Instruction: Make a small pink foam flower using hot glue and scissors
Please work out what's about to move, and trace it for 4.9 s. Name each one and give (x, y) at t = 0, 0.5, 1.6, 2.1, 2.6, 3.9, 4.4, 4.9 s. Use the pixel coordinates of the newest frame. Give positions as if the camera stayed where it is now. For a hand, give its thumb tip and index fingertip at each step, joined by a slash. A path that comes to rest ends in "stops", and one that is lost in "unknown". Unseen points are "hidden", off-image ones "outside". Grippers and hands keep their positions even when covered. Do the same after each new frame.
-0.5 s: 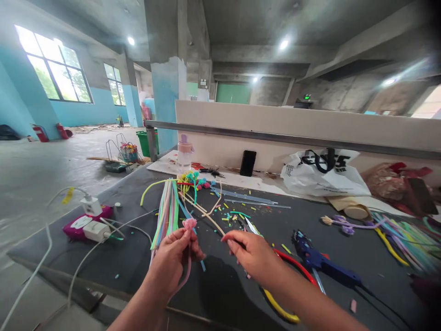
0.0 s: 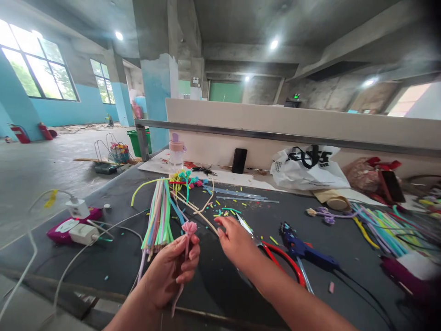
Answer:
pink foam flower with stem: (187, 243) (173, 231) hidden hidden hidden hidden hidden hidden
lilac foam strip: (143, 258) (143, 258) (143, 258) (143, 258) (143, 258) (151, 252) (148, 251) (156, 251)
left hand: (188, 238)/(196, 242) (175, 226)/(180, 223) unknown
right hand: (220, 230)/(213, 223) (214, 235)/(210, 238) (266, 272)/(258, 276) (272, 260)/(264, 261) (270, 255)/(270, 267) (240, 269)/(239, 277) (157, 242)/(150, 236) (165, 229)/(165, 234)

